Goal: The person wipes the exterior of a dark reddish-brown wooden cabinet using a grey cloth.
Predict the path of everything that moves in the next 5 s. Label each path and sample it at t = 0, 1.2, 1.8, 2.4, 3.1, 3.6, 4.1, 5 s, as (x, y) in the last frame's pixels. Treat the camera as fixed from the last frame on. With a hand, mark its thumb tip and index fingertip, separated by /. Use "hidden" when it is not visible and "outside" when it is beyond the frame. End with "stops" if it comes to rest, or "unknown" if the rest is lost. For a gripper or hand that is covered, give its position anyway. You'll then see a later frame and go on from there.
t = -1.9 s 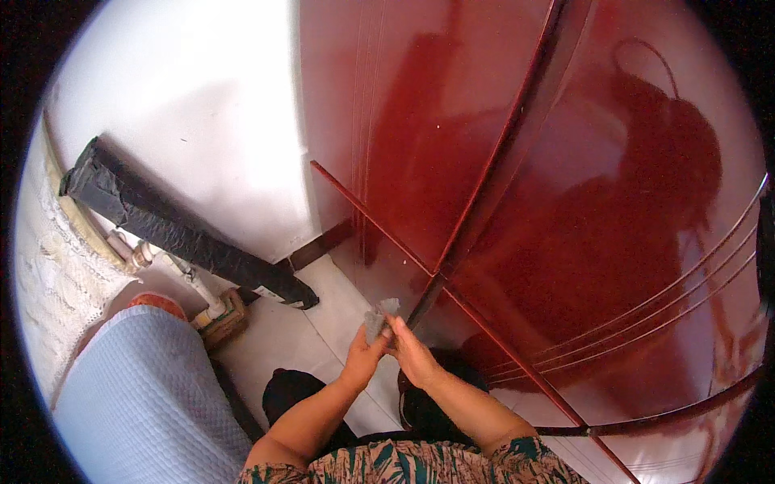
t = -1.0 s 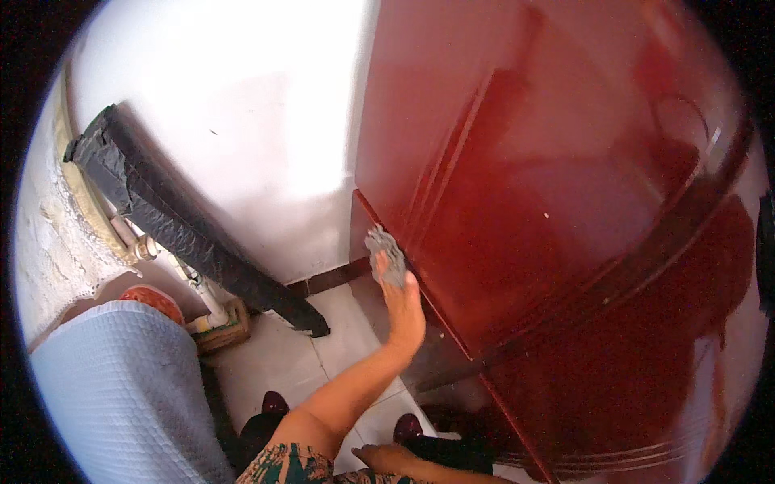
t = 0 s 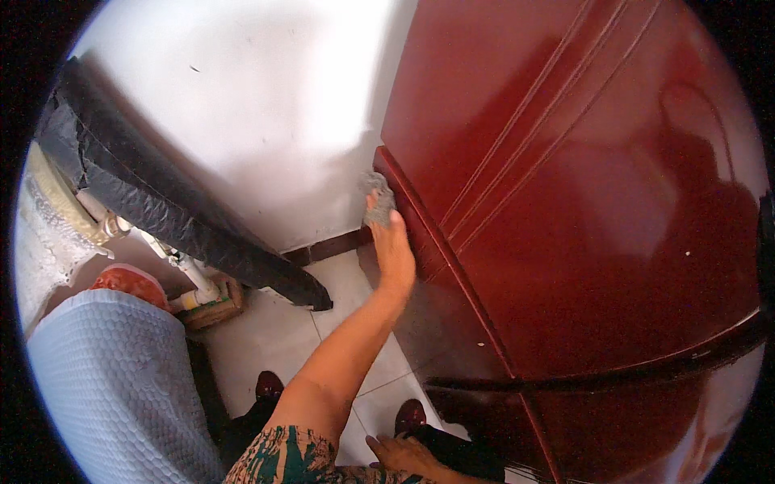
grey cleaning cloth: (378, 198) (385, 295) (366, 259) (377, 299) (396, 338) (414, 371) (432, 362) (370, 211)
left hand: (391, 214)/(374, 199) (383, 282)/(384, 282) (379, 264)/(373, 261) (375, 298)/(382, 304) (399, 336)/(411, 340) (410, 364)/(423, 369) (434, 374)/(423, 360) (385, 226)/(377, 218)
right hand: (378, 455)/(369, 437) (384, 460)/(379, 442) (387, 464)/(382, 444) (392, 461)/(385, 446) (378, 465)/(374, 448) (375, 465)/(375, 451) (366, 463)/(365, 452) (382, 461)/(375, 443)

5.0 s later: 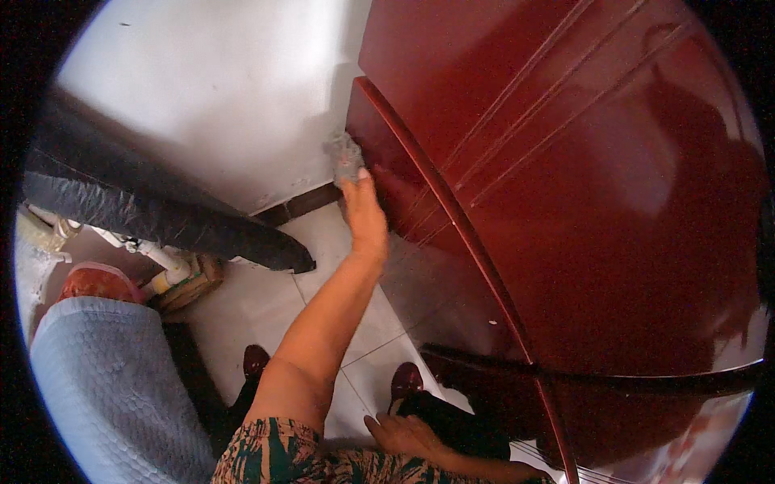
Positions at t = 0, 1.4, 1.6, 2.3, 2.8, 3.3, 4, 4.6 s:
grey cleaning cloth: (346, 159) (394, 330) (327, 321) (217, 413) (182, 337) (172, 334) (173, 332) hidden
left hand: (364, 175)/(355, 166) (378, 324)/(388, 319) (303, 321)/(329, 305) (241, 423)/(234, 417) (186, 358)/(177, 339) (187, 356)/(179, 339) (184, 351)/(181, 340) (205, 417)/(205, 411)
right hand: (378, 438)/(369, 419) (374, 421)/(373, 398) (376, 429)/(374, 405) (373, 442)/(371, 419) (381, 452)/(376, 427) (386, 455)/(377, 429) (392, 458)/(382, 429) (392, 465)/(381, 434)

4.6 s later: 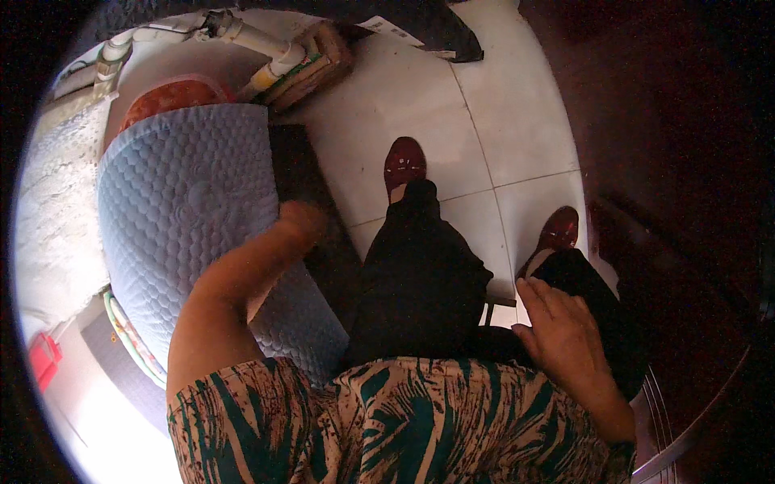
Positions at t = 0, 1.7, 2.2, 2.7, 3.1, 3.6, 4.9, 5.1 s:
grey cleaning cloth: hidden hidden (297, 145) (338, 213) hidden hidden (710, 147) (646, 153)
left hand: (310, 229)/(312, 221) (296, 147)/(292, 145) (305, 175)/(300, 168) (345, 244)/(342, 232) (370, 264)/(369, 253) (371, 254)/(368, 246) (531, 159)/(538, 148) (555, 202)/(562, 194)
right hand: (521, 329)/(525, 283) (518, 322)/(526, 282) (516, 323)/(526, 281) (515, 325)/(523, 285) (506, 263)/(512, 233) (513, 305)/(520, 271) (675, 195)/(685, 150) (634, 191)/(639, 159)

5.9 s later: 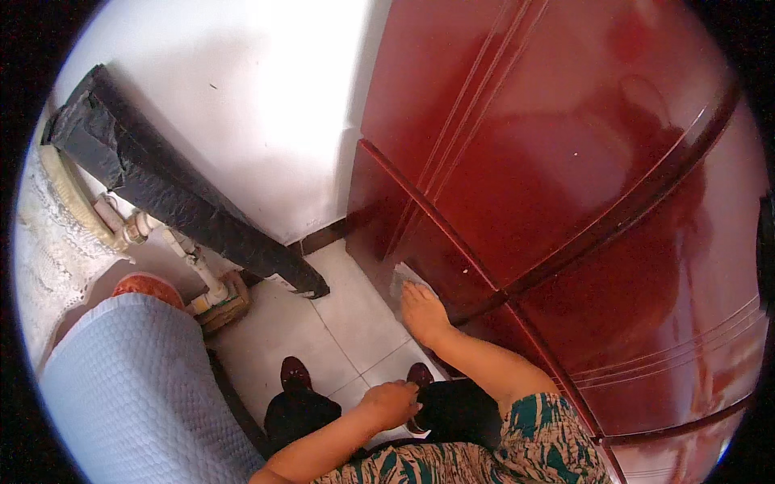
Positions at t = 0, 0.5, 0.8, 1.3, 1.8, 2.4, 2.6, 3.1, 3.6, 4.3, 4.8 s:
grey cleaning cloth: (409, 284) (403, 284) (390, 235) (416, 318) (382, 263) (413, 325) (422, 304) (374, 199) (357, 235) (431, 328) (515, 343)
left hand: (419, 407)/(414, 388) (423, 414)/(420, 394) (425, 417)/(419, 398) (425, 424)/(417, 411) (412, 419)/(408, 410) (413, 418)/(406, 401) (422, 421)/(413, 404) (407, 415)/(399, 404) (378, 411)/(375, 388) (402, 413)/(393, 393) (397, 397)/(385, 385)
right hand: (407, 310)/(404, 294) (407, 313)/(402, 295) (392, 264)/(387, 244) (418, 337)/(416, 326) (381, 291)/(382, 275) (419, 348)/(419, 339) (428, 326)/(424, 312) (378, 224)/(371, 204) (354, 259)/(358, 246) (439, 351)/(438, 339) (517, 379)/(507, 353)

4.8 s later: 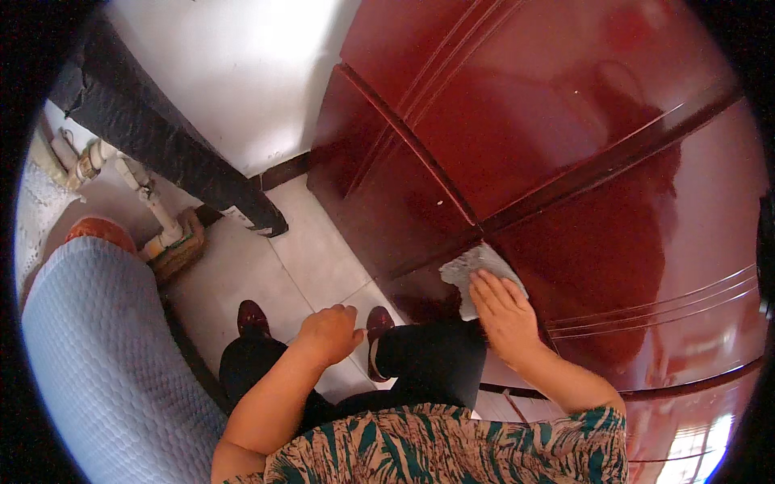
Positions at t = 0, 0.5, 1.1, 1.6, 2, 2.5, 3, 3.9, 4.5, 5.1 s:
grey cleaning cloth: (480, 275) (408, 280) (401, 292) (391, 284) (432, 335) (483, 322) (453, 265) (519, 366) (418, 262) (442, 347)
left hand: (360, 333)/(347, 320) (373, 338)/(360, 323) (376, 342)/(363, 327) (347, 338)/(333, 320) (353, 326)/(343, 309) (343, 313)/(334, 299) (347, 319)/(336, 305) (336, 324)/(328, 308) stops
right hand: (483, 312)/(472, 285) (421, 310)/(417, 299) (400, 314)/(397, 309) (407, 311)/(403, 302) (438, 355)/(428, 342) (485, 351)/(477, 329) (459, 299)/(452, 275) (515, 383)/(516, 363) (422, 296)/(416, 275) (441, 363)/(437, 348)

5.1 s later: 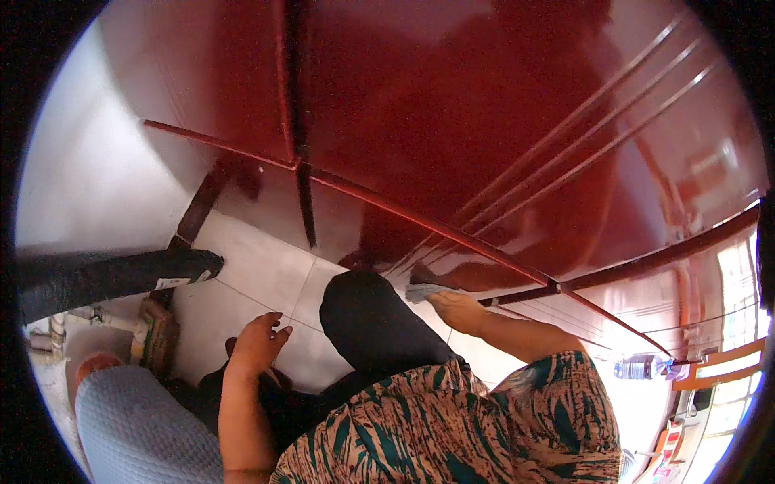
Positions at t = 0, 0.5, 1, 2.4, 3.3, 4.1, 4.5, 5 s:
grey cleaning cloth: (429, 293) (437, 295) (385, 286) (671, 276) (671, 212) hidden (508, 222) hidden
left hand: (286, 331)/(276, 317) (281, 337)/(272, 324) (275, 345)/(265, 333) (296, 316)/(285, 303) stops
right hand: (436, 311)/(424, 297) (449, 314)/(439, 302) (401, 302)/(386, 290) (667, 308)/(676, 285) (621, 206)/(671, 183) unknown

